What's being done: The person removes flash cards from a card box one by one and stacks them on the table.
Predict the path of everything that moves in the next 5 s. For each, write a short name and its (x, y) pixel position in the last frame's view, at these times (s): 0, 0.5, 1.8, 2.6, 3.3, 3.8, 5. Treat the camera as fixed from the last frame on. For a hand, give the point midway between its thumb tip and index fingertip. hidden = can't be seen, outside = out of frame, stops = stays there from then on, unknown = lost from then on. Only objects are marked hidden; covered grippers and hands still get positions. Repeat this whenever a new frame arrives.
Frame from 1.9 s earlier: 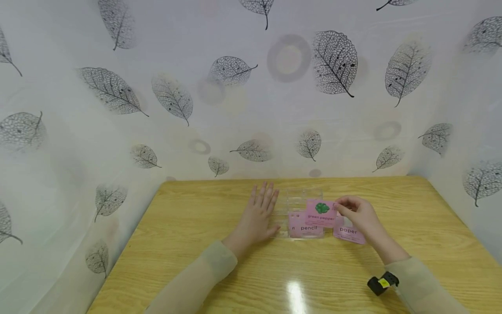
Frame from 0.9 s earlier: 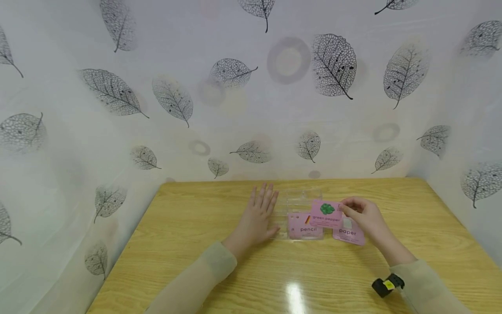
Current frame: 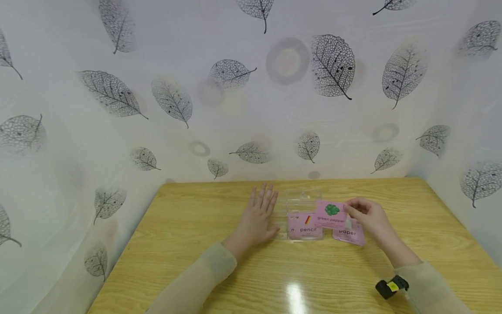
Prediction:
pink green pepper flash card: (331, 215) (335, 216) (344, 221) (346, 225) stops
right hand: (344, 208) (349, 209) (357, 215) (360, 218) stops

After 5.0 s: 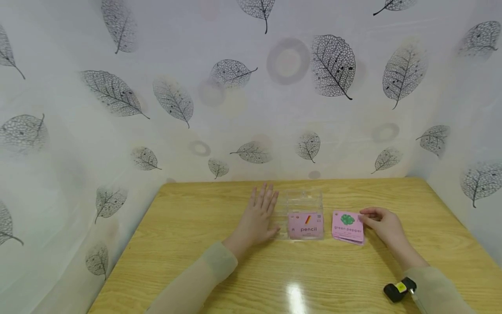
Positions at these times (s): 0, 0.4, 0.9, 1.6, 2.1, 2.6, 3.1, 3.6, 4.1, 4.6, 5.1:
right hand: (362, 216) (361, 215) (360, 215) (356, 213) (349, 212) (343, 213) (336, 214) (330, 216) (326, 217) stops

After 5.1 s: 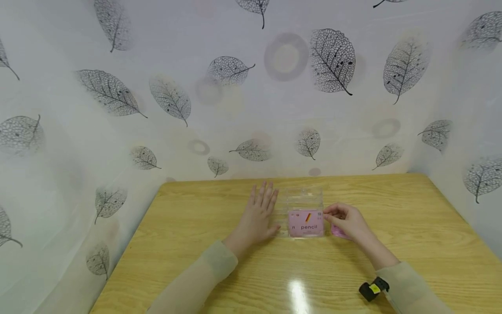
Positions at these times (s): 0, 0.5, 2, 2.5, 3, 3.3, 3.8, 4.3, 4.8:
pink pencil flash card: (306, 222) (307, 223) (307, 221) (307, 220) (308, 218) (310, 216) (312, 213) (315, 212) (318, 211)
right hand: (324, 216) (323, 217) (322, 216) (322, 215) (324, 213) (324, 212) (326, 209) (328, 207) (332, 206)

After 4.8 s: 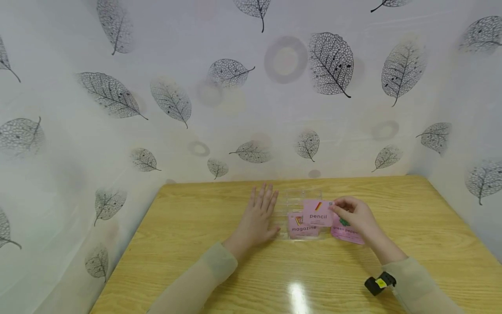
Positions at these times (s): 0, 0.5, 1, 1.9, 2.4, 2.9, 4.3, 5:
pink pencil flash card: (318, 213) (322, 212) (328, 213) (333, 214) (337, 215) (342, 216) (349, 223) (349, 224)
right hand: (331, 208) (335, 208) (340, 208) (347, 210) (351, 211) (355, 212) (364, 217) (364, 216)

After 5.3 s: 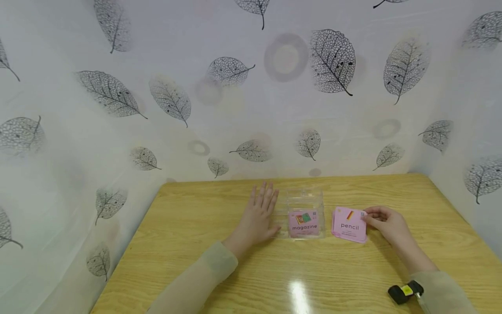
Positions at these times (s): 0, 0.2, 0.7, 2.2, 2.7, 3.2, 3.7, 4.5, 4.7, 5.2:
right hand: (364, 215) (365, 215) (367, 215) (363, 211) (356, 209) (349, 210) (344, 211) (335, 214) (332, 214) (325, 216)

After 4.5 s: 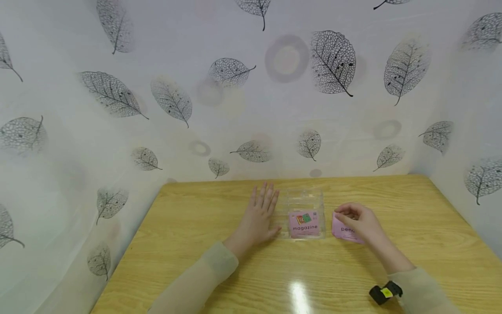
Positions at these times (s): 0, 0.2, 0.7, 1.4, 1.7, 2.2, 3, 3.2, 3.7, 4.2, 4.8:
right hand: (335, 215) (332, 214) (326, 216) (320, 217) stops

